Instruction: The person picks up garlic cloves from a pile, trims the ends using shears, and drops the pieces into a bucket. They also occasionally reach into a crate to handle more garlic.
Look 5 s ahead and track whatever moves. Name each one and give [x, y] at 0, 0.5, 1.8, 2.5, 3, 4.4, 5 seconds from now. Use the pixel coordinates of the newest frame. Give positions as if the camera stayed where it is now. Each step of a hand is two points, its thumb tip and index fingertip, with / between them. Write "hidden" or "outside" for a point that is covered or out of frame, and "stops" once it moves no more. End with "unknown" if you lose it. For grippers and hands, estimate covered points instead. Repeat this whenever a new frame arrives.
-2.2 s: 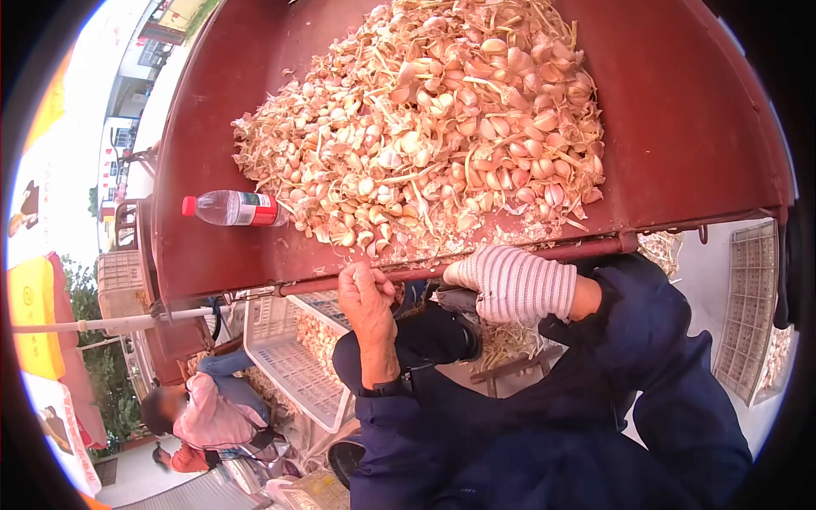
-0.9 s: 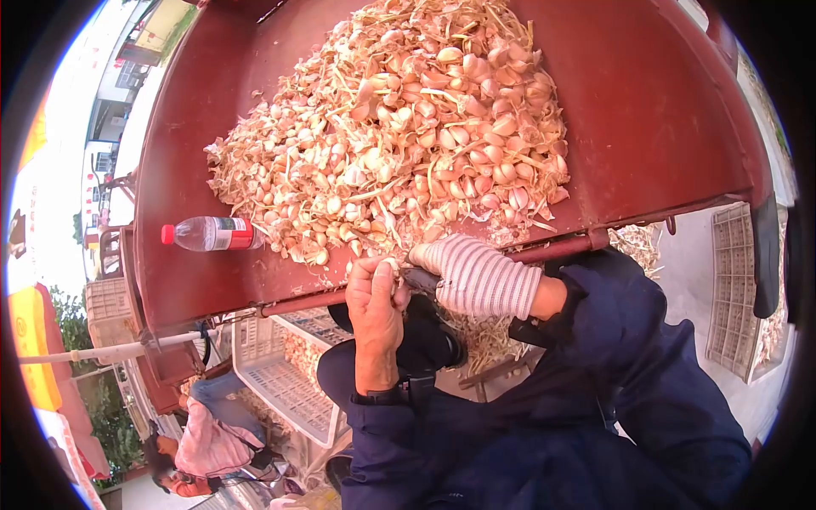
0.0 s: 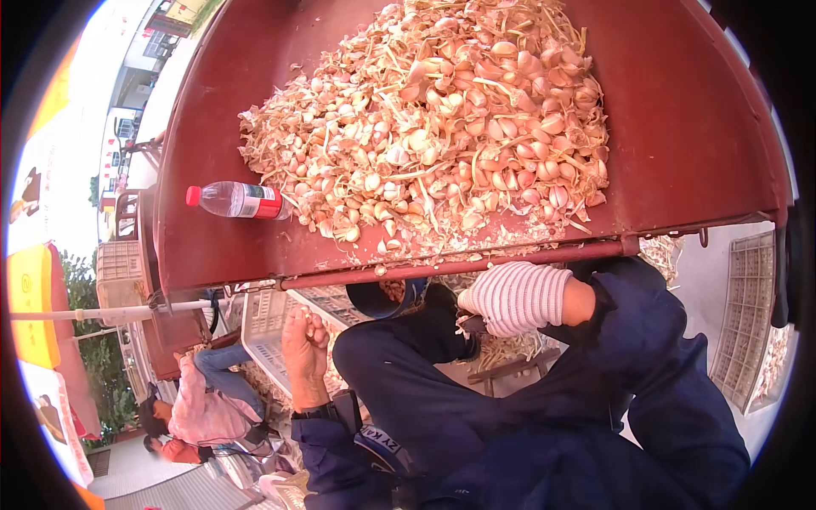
black-handled shears: [469, 319] [472, 319] [466, 328] [448, 332] [447, 289] [453, 288] [460, 290]
left hand: [297, 311]/[304, 309] [293, 336]/[296, 329] [299, 369]/[302, 365] [351, 460]/[345, 469] [355, 244]/[350, 234] [415, 252]/[424, 270] [379, 256]/[379, 267]
right hand: [487, 320]/[486, 308] [486, 320]/[481, 306] [483, 320]/[479, 307] [462, 332]/[452, 322] [449, 294]/[445, 273] [464, 285]/[469, 278] [481, 283]/[479, 274]

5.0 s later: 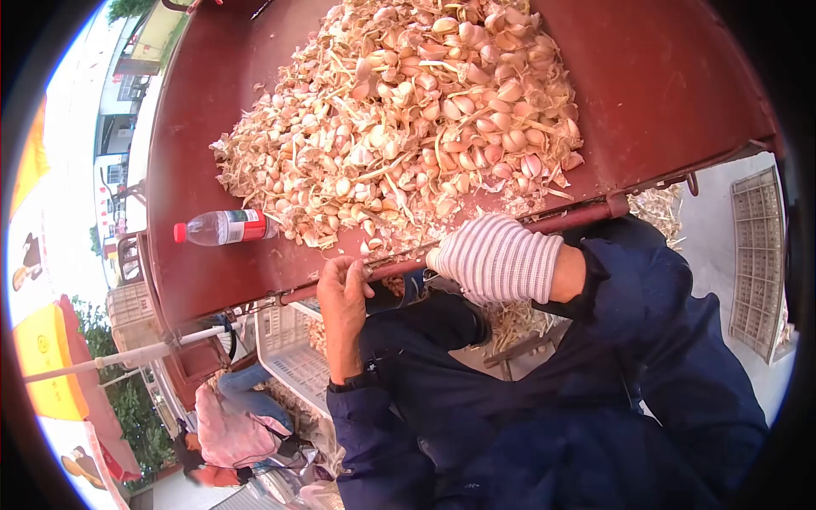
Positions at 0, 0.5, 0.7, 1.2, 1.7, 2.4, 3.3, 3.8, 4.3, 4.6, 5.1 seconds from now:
black-handled shears: [440, 280] [438, 274] [438, 276] [428, 262] [427, 263] [438, 293] [443, 296] [439, 292] [440, 296] [442, 291] [426, 262]
garlic clove: hidden hidden [361, 237] [393, 251] [398, 256] hidden hidden hidden hidden hidden hidden
garlic clove: hidden hidden hidden hidden hidden hidden hidden hidden hidden [332, 219] [352, 242]
left hand: [359, 259]/[362, 269] [361, 250]/[350, 249] [366, 250]/[357, 246] [390, 251]/[387, 235] [387, 261]/[388, 241] [374, 239]/[362, 241] [349, 241]/[350, 230] [303, 297]/[308, 289] [302, 289]/[301, 283] [337, 219]/[331, 218] [343, 246]/[356, 236]
right hand: [461, 271]/[458, 261] [454, 266]/[452, 255] [453, 267]/[451, 256] [429, 264]/[441, 248] [436, 266]/[431, 253] [461, 291]/[453, 280] [461, 291]/[456, 278] [450, 291]/[456, 277] [450, 295]/[453, 281] [449, 290]/[455, 276] [426, 262]/[436, 241]

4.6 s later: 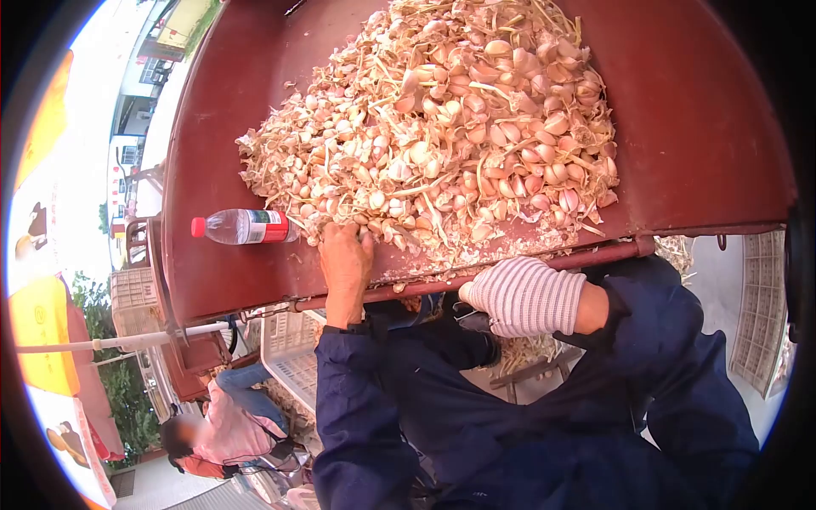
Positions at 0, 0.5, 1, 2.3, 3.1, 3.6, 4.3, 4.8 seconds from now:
black-handled shears: [472, 316] [462, 288] [467, 290] [463, 294] [466, 287] [466, 285] [471, 297] [469, 304]
garlic clove: [361, 231] [387, 260] [442, 279] hidden hidden hidden hidden hidden
garlic clove: hidden hidden hidden hidden [370, 244] [429, 263] [444, 286] [436, 295]
left hand: [367, 232]/[359, 230] [377, 263]/[391, 253] [434, 279]/[443, 272] [360, 257]/[385, 253] [378, 236]/[382, 242] [421, 261]/[431, 258] [433, 280]/[443, 279] [421, 283]/[436, 285]
right hand: [480, 316]/[486, 302] [463, 288]/[474, 267] [479, 286]/[480, 276] [479, 292]/[481, 279] [474, 289]/[483, 271] [472, 285]/[483, 266] [485, 291]/[485, 280] [487, 303]/[480, 287]

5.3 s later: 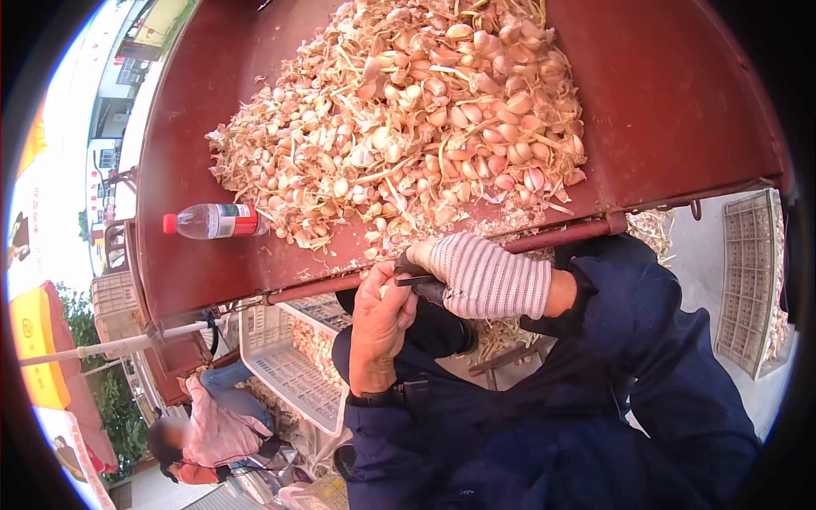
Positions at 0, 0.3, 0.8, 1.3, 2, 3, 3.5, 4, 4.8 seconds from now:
pale garlic clove: hidden hidden [372, 233] [339, 270] [386, 259] [392, 278] [401, 275] [397, 278] [399, 289]
left hand: [402, 272]/[405, 272] [357, 249]/[361, 247] [371, 239]/[362, 229] [328, 277]/[346, 257] [384, 267]/[384, 250] [382, 276]/[392, 259] [390, 276]/[393, 263] [385, 280]/[393, 264] [387, 287]/[403, 276]
right hand: [424, 290]/[416, 266] [442, 290]/[436, 268] [442, 284]/[431, 260] [423, 280]/[433, 255] [421, 277]/[428, 261] [421, 285]/[428, 267] [440, 283]/[439, 270] [436, 280]/[434, 267] [440, 291]/[434, 278]

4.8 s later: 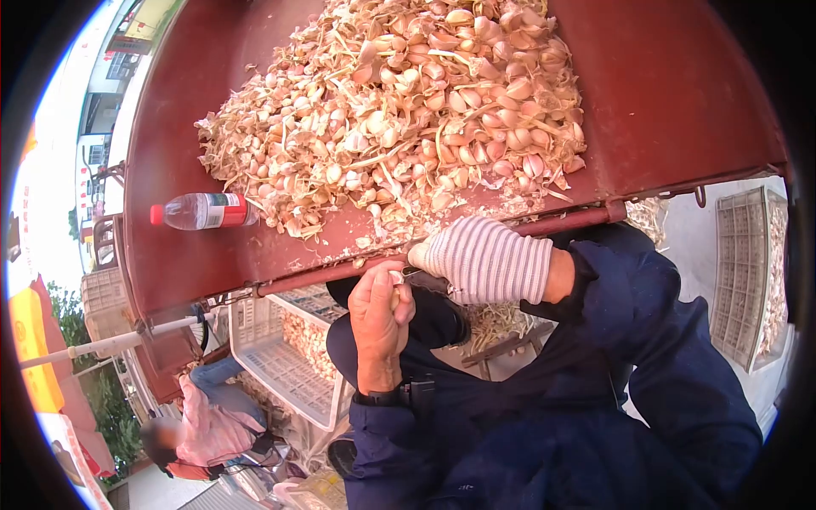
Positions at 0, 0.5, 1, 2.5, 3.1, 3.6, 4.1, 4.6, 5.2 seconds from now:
black-handled shears: [425, 278] [420, 276] [428, 277] [405, 273] [418, 274] [410, 291] [407, 285] [414, 245] [416, 210]
left hand: [383, 274]/[400, 264] [386, 274]/[389, 261] [390, 273]/[398, 266] [324, 360]/[320, 349] [348, 458]/[356, 454] [329, 413]/[332, 403] [274, 318]/[274, 314] [359, 193]/[356, 168] [364, 191]/[355, 177]
right hand: [438, 279]/[431, 265] [433, 273]/[429, 259] [441, 274]/[442, 265] [406, 285]/[397, 268] [420, 283]/[401, 261] [412, 294]/[391, 282] [411, 297]/[403, 275] [433, 254]/[421, 232] [416, 220]/[416, 189]

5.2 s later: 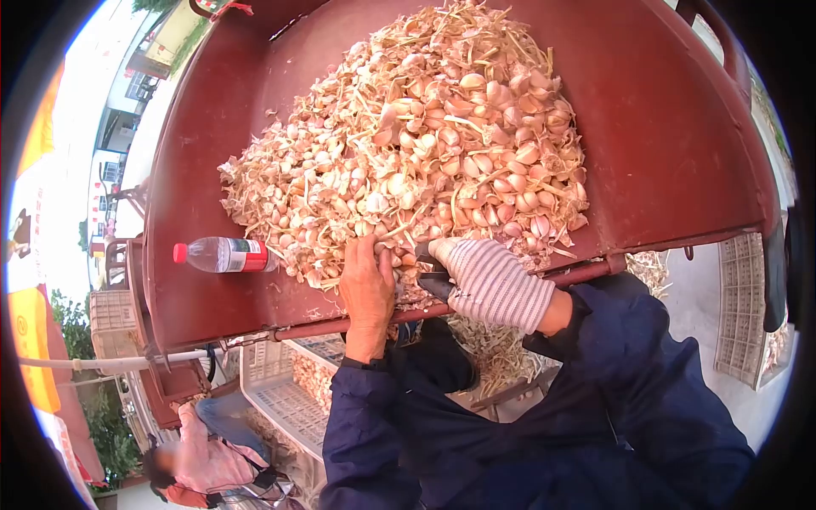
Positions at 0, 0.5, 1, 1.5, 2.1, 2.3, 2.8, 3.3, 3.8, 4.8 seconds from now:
black-handled shears: [433, 272] [430, 265] [441, 271] [457, 310] [456, 239] [456, 247] [454, 289] [460, 297] [457, 317] [448, 323]
garlic clove: [379, 250] [378, 257] [415, 287] hidden hidden hidden hidden hidden hidden hidden
garlic piece with dry stem: hidden hidden hidden [401, 218] [400, 237] [425, 256] [418, 311] [435, 362] [442, 322] [439, 329]
left hand: [383, 250]/[375, 237] [375, 258]/[373, 253] [411, 291]/[412, 273] [416, 226]/[393, 228] [406, 252]/[413, 260] [439, 270]/[447, 278] [426, 324]/[436, 328] [456, 352]/[442, 338] [443, 322]/[443, 319] [431, 329]/[448, 337]
right hand: [434, 281]/[433, 252] [426, 272]/[432, 246] [425, 273]/[431, 273] [470, 315]/[466, 297] [445, 253]/[451, 241] [445, 266]/[445, 258] [462, 304]/[460, 288] [458, 311]/[449, 297] [451, 341]/[455, 324] [446, 341]/[446, 331]

